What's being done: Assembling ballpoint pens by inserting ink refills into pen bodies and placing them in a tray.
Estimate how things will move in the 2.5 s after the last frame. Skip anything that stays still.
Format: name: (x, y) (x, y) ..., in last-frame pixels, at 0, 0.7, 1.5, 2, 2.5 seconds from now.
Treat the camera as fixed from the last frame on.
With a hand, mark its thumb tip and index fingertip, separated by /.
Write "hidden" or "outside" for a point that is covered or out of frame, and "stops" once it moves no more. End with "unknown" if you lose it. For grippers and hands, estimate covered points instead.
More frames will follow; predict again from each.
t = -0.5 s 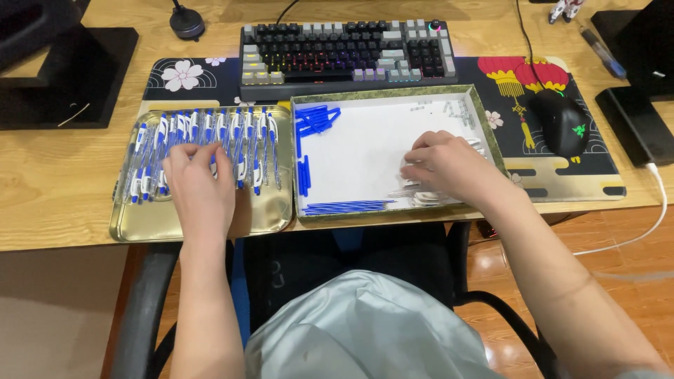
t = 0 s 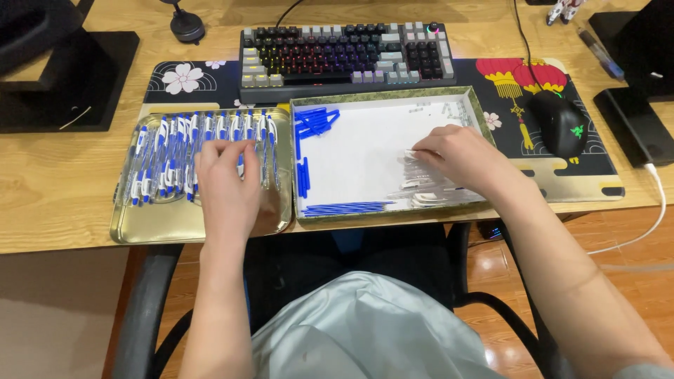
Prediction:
clear pen body with white clip: (423, 157) (373, 126) (350, 128) (356, 134) (363, 151)
left hand: (248, 151)/(254, 147) (365, 155)/(366, 137) (341, 158)/(343, 143) (347, 165)/(350, 132) (357, 160)/(369, 141)
right hand: (420, 156)/(417, 150) (382, 117)/(374, 113) (421, 124)/(418, 112) (418, 122)/(417, 115) (416, 143)/(423, 141)

